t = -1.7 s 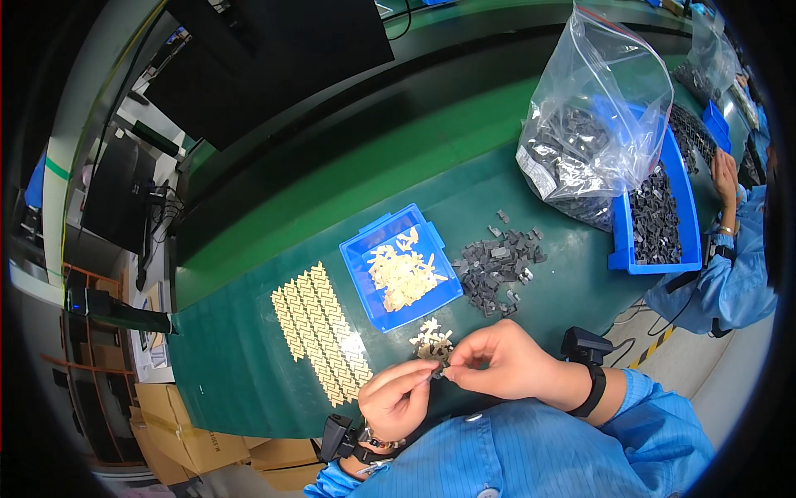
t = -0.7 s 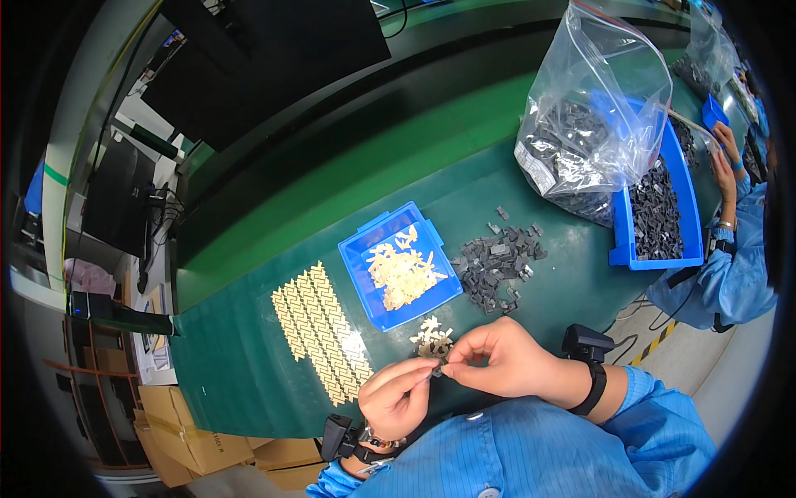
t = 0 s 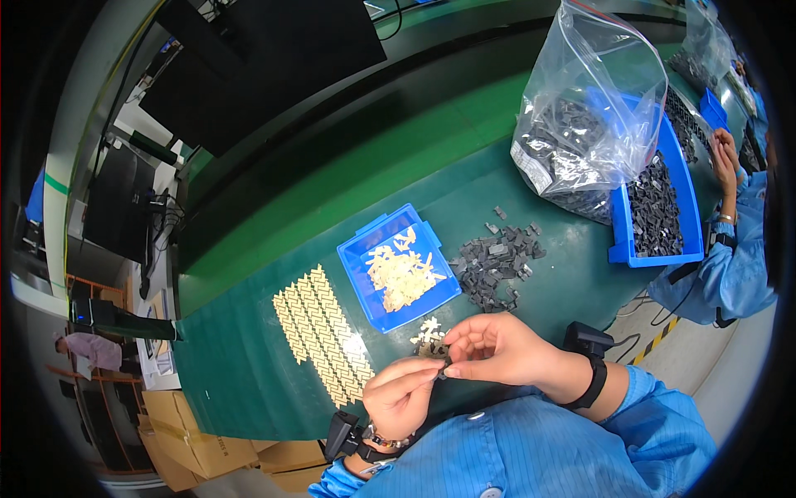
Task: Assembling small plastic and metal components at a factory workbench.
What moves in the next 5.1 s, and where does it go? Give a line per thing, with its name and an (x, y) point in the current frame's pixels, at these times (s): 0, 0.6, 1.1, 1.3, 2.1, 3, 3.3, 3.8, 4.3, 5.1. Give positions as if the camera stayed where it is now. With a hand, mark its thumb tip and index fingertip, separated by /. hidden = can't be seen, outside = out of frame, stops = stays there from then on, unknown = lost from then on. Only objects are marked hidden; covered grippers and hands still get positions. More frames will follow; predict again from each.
small black plastic housing: (443, 372) (448, 377) (456, 377) (472, 374) hidden hidden hidden hidden hidden hidden
left hand: (435, 373)/(435, 367) (436, 385)/(435, 368) (444, 377)/(438, 354) (457, 376)/(454, 363) (417, 366)/(414, 363) (416, 369)/(414, 368) (425, 370)/(420, 362) (426, 360)/(423, 358) (426, 362)/(423, 359) (414, 352)/(413, 348)
right hand: (447, 368)/(444, 357) (460, 379)/(455, 364) (457, 383)/(444, 366) (470, 380)/(464, 369) (505, 334)/(498, 321) (450, 349)/(444, 344) (446, 351)/(442, 345) (444, 352)/(441, 346) (442, 354)/(440, 349) (431, 353)/(421, 345)

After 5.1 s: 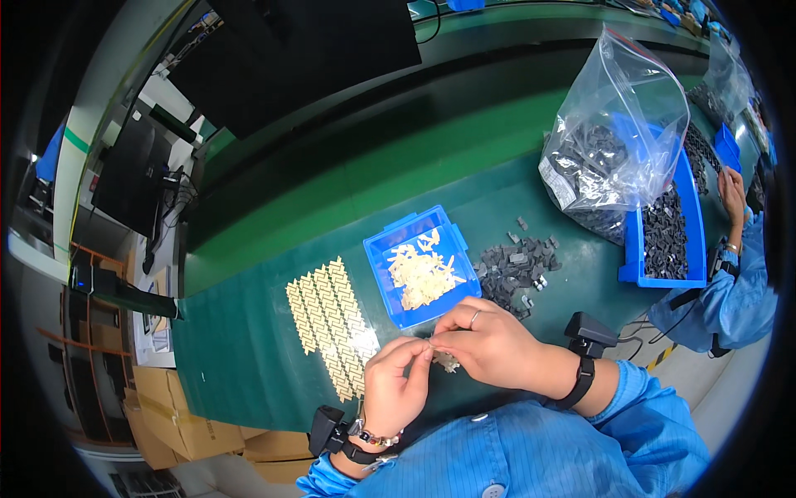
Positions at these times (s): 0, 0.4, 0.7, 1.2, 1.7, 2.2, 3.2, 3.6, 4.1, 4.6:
thin gold foil piece: (429, 342) (423, 328) (418, 317) (410, 299) (414, 299) (415, 302) (442, 295) (443, 343) (455, 336) (482, 329)
left hand: (430, 350)/(429, 346) (421, 336)/(424, 332) (419, 327)/(420, 322) (404, 318)/(407, 314) (412, 316)/(411, 309) (411, 317)/(415, 314) (395, 299)/(398, 296) (434, 341)/(444, 342) (449, 348)/(455, 340) (457, 353)/(447, 341)
right hand: (447, 353)/(438, 344) (447, 342)/(436, 326) (439, 331)/(434, 318) (441, 306)/(426, 297) (432, 308)/(429, 307) (433, 317)/(426, 315) (462, 307)/(453, 298) (472, 349)/(457, 342) (465, 342)/(464, 337) (492, 342)/(486, 331)

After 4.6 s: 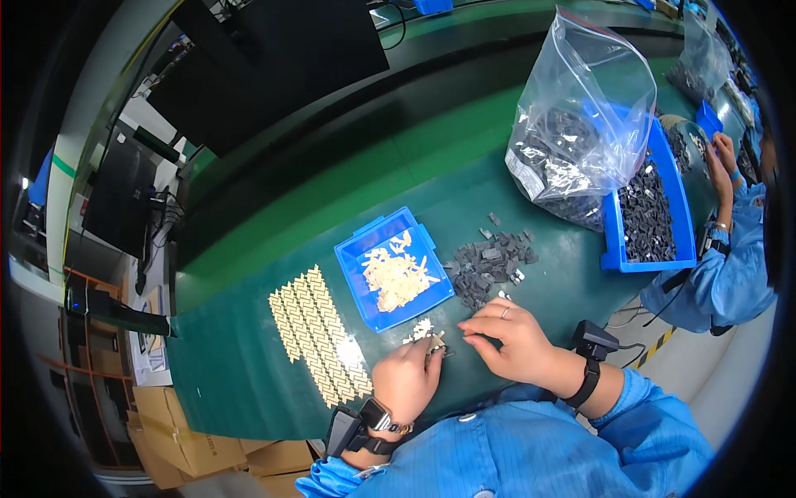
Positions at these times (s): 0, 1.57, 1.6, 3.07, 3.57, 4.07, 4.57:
small black plastic housing: hidden hidden hidden (411, 339) (412, 341) (418, 351) (421, 358)
left hand: (439, 352)/(428, 341) (373, 293)/(373, 295) (373, 294)/(372, 296) (388, 346)/(399, 335) (390, 350)/(401, 337) (401, 357)/(407, 348) (399, 363)/(407, 355)
right hand: (471, 339)/(462, 328) (501, 326)/(496, 296) (502, 326)/(498, 296) (423, 347)/(419, 341) (423, 346)/(419, 343) (425, 355)/(423, 354) (431, 365)/(428, 362)

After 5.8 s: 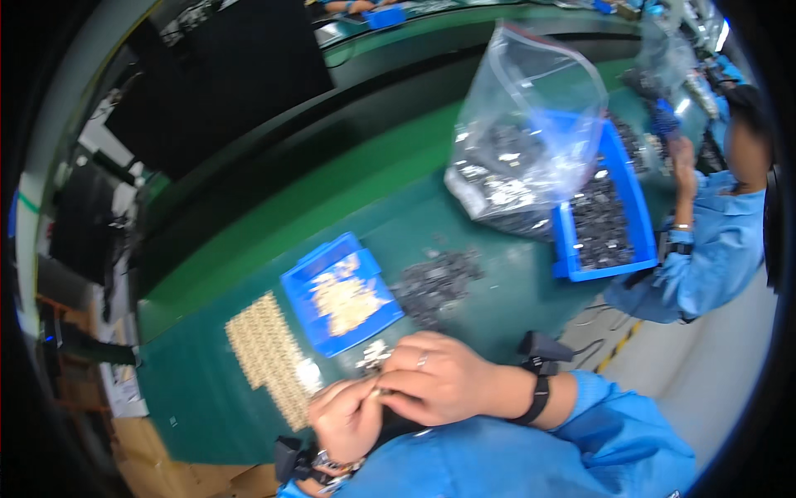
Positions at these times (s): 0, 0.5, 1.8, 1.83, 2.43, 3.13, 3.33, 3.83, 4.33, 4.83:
small black plastic housing: (379, 393) (596, 224) hidden hidden hidden hidden hidden hidden hidden hidden
thin gold foil piece: hidden hidden (363, 366) (363, 362) (347, 338) (343, 327) (341, 326) (347, 331) (350, 333) (355, 335)
left hand: (375, 387)/(375, 382) (343, 392)/(344, 395) (361, 376)/(360, 375) (358, 372)/(356, 372) (347, 348)/(347, 339) (340, 341)/(342, 338) (335, 341)/(337, 339) (344, 339)/(349, 336) (341, 340)/(339, 336) (349, 347)/(349, 341)
right hand: (389, 396)/(382, 383) (595, 234)/(598, 216) (376, 367)/(368, 363) (373, 360)/(365, 358) (359, 347)/(347, 340) (367, 335)/(354, 322) (370, 321)/(361, 317) (353, 335)/(351, 329) (359, 338)/(356, 336) (365, 346)/(360, 345)

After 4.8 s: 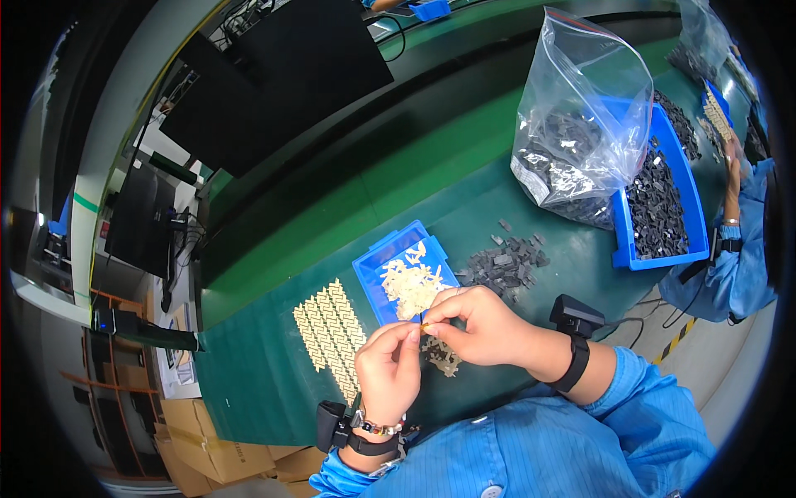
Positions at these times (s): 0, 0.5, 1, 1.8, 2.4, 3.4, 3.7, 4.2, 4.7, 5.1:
small black plastic housing: hidden hidden hidden hidden hidden hidden (491, 315) (461, 348) stops
thin gold foil piece: (422, 320) (450, 309) (450, 315) (439, 329) (459, 349) (507, 250) (495, 282) (470, 302) stops
left hand: (415, 331)/(415, 326) (389, 307)/(391, 303) (387, 312)/(390, 300) (420, 340)/(426, 348) (439, 356)/(436, 366) (463, 369)/(463, 381) (471, 357)/(468, 344) (454, 355)/(454, 346) (452, 359)/(458, 353) (451, 358)/(454, 346)
right hand: (431, 331)/(426, 330) (457, 318)/(456, 314) (459, 323)/(457, 319) (451, 335)/(446, 327) (467, 355)/(465, 348) (518, 286)/(514, 255) (493, 323)/(496, 279) (472, 344)/(470, 306) (473, 355)/(464, 322) (475, 346)/(470, 315)

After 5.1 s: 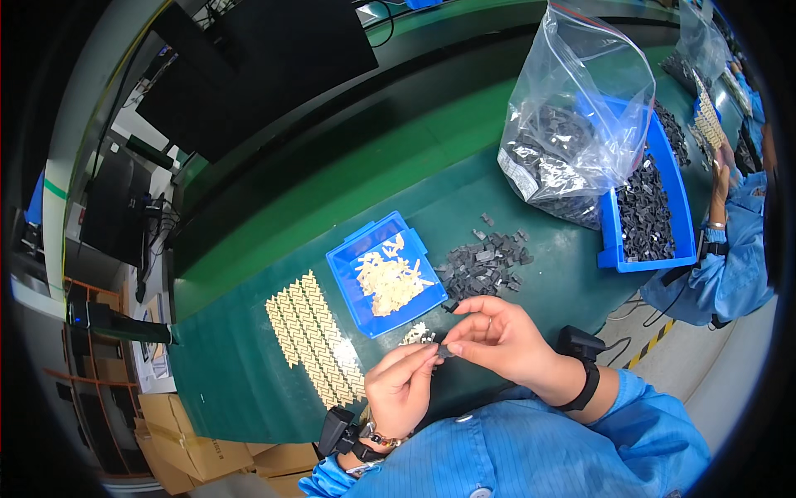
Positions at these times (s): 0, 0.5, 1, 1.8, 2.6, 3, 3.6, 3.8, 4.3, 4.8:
small black plastic housing: (444, 351) (435, 353) (434, 353) (435, 356) (435, 367) (437, 374) (438, 375) (446, 375) (631, 248) hidden
left hand: (430, 357)/(434, 344) (415, 359)/(422, 349) (417, 360)/(422, 351) (418, 361)/(423, 353) (422, 368)/(423, 357) (425, 371)/(427, 358) (426, 373)/(425, 364) (433, 373)/(436, 363) (393, 373)/(401, 358) (399, 371)/(401, 359)
right hand: (456, 345)/(450, 313) (444, 355)/(440, 349) (444, 357)/(443, 355) (442, 362)/(443, 359) (447, 369)/(439, 357) (443, 381)/(431, 362) (445, 388)/(433, 365) (449, 385)/(439, 367) (626, 251)/(628, 240) (468, 347)/(459, 335)

